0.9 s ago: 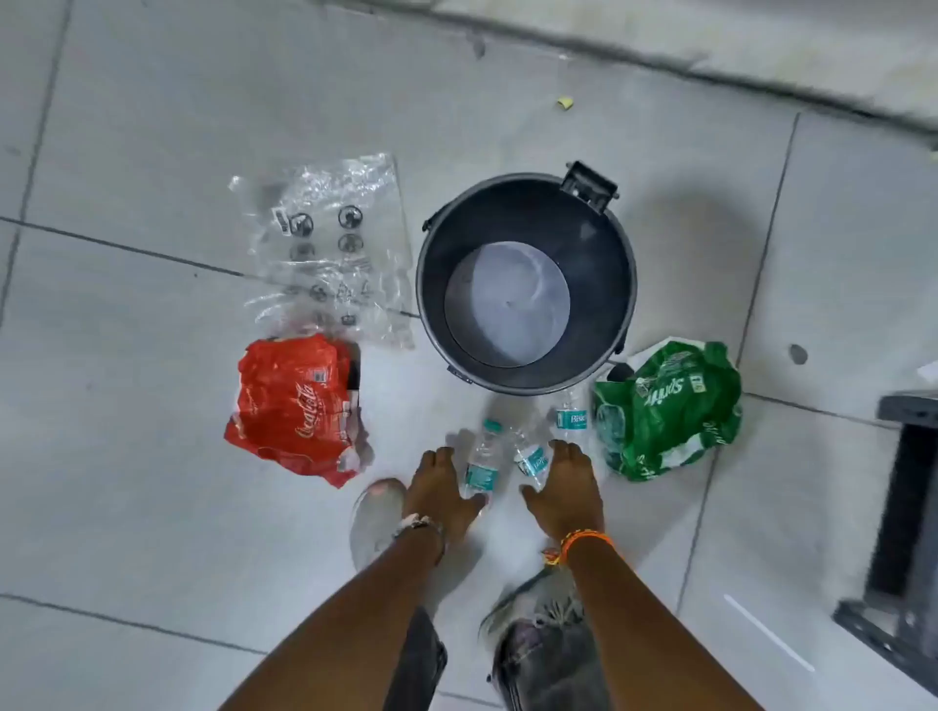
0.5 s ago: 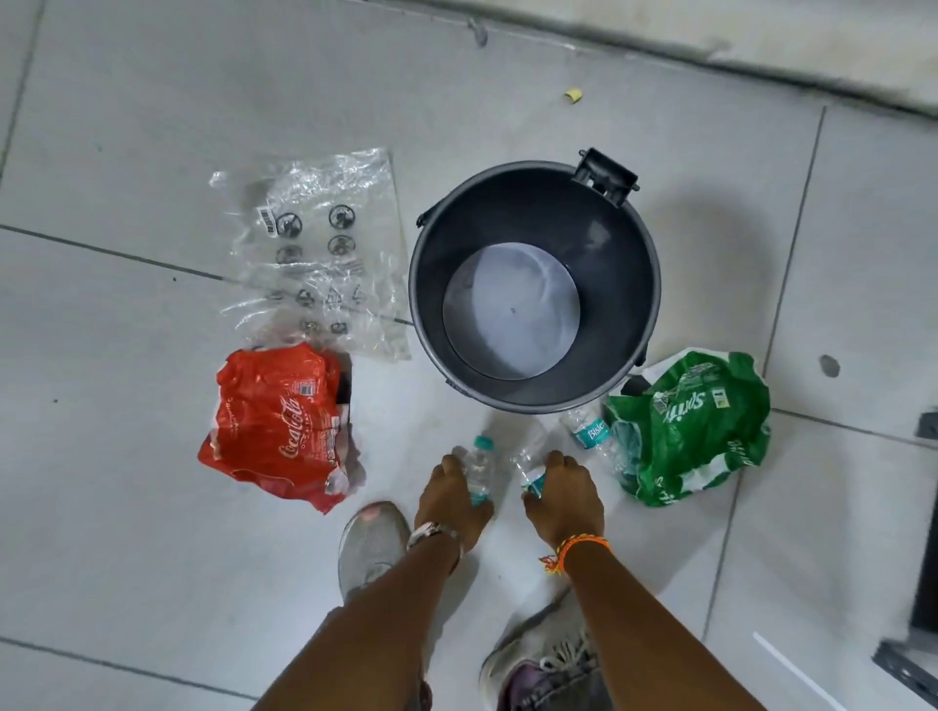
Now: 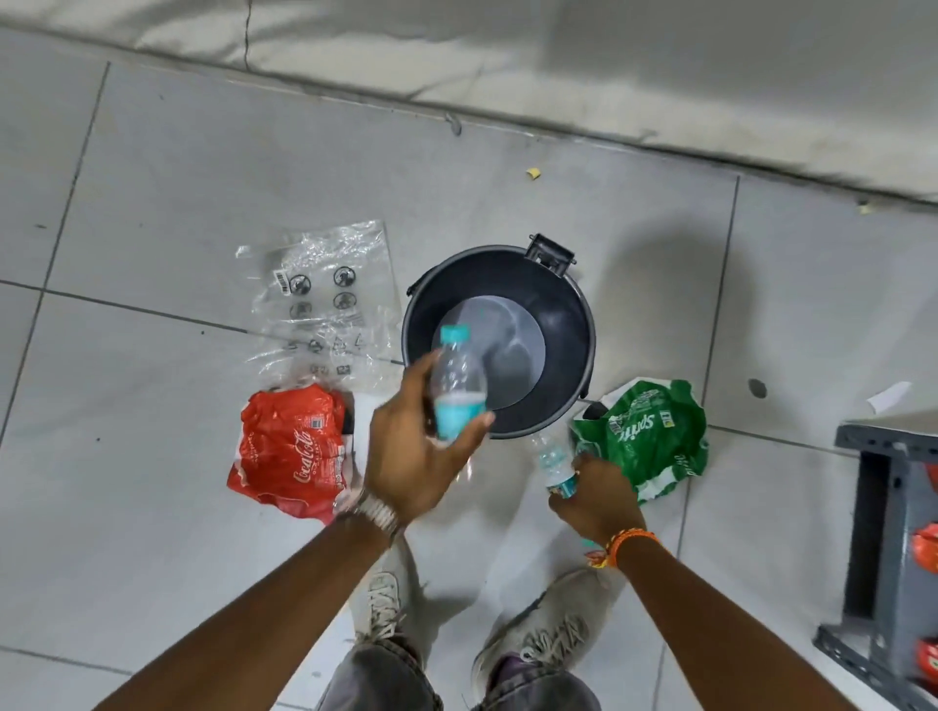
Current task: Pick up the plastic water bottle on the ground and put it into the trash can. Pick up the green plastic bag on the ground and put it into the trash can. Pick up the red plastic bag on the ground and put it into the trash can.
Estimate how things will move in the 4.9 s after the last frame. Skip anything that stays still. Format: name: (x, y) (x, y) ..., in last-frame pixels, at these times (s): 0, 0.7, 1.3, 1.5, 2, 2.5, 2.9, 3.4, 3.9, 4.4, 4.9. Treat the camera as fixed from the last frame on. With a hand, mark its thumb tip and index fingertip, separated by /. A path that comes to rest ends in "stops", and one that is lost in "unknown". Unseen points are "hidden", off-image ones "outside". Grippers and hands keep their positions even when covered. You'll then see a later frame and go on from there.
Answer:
clear water bottle with teal label: (457, 390) (508, 351) (508, 351) (508, 351) (508, 351) (508, 351) (508, 351) (508, 351) hidden hidden hidden
clear water bottle with teal label: (557, 471) (554, 346) (470, 361) (470, 361) (470, 361) (470, 361) (470, 361) (470, 361) hidden hidden hidden
clear water bottle with teal label: (513, 467) (513, 467) (513, 467) (512, 460) (636, 407) (485, 393) (485, 393) (485, 393) hidden hidden hidden
green Sprite plastic bag: (648, 434) (648, 434) (648, 434) (648, 434) (648, 434) (648, 434) (631, 441) (709, 351) (486, 338) (491, 346) (491, 346)
left hand: (484, 414)/(447, 356) (405, 342)/(386, 338) (403, 343)/(399, 346) (403, 343)/(400, 348) (403, 344)/(394, 347) (400, 344)/(391, 338) (398, 344)/(391, 335) (400, 345)/(391, 336) (403, 346)/(395, 339) (321, 453)/(320, 448) (146, 522)/(147, 515)
right hand: (551, 497)/(571, 481) (537, 342)/(562, 341) (532, 462)/(561, 448) (504, 466)/(542, 445) (620, 363)/(650, 373) (642, 379)/(650, 385) (572, 453)/(582, 407) (649, 380)/(670, 389) (470, 392)/(475, 398) (353, 455)/(351, 451) (284, 472)/(276, 450)

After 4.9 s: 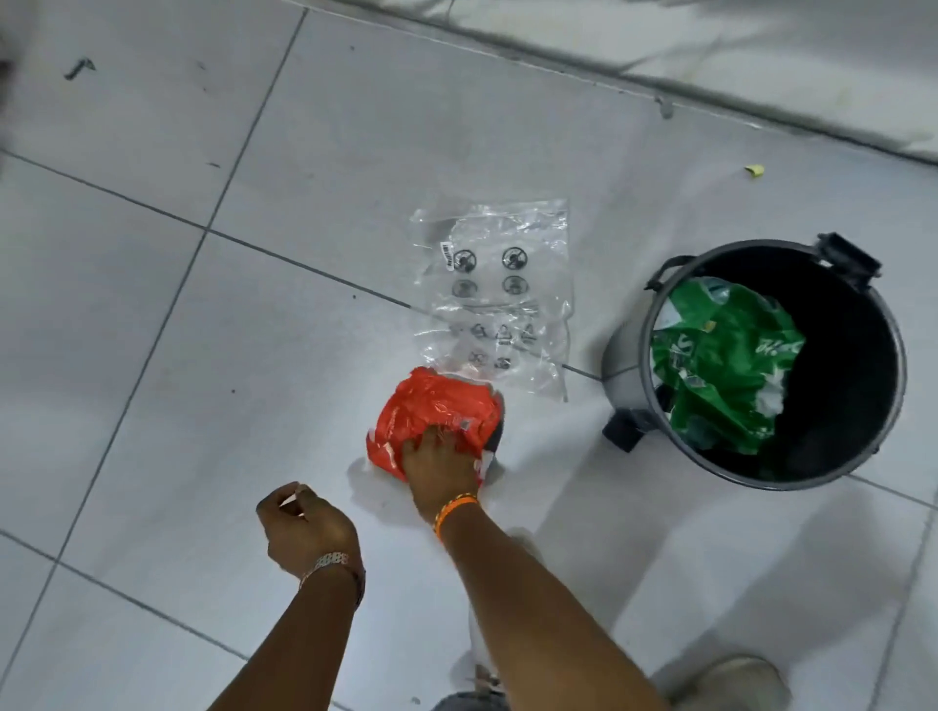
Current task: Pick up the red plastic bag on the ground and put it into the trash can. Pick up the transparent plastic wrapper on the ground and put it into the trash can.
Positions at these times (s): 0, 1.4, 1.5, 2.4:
red Coca-Cola plastic bag: (435, 422) (753, 374) stops
transparent plastic wrapper: (492, 293) (507, 312) (502, 320) (723, 324)
left hand: (294, 495)/(294, 487) (437, 450)/(443, 442) (436, 434)/(440, 421) (651, 364)/(647, 319)
right hand: (431, 466)/(421, 438) (510, 348)/(508, 293) (512, 347)/(504, 305) (680, 406)/(675, 337)

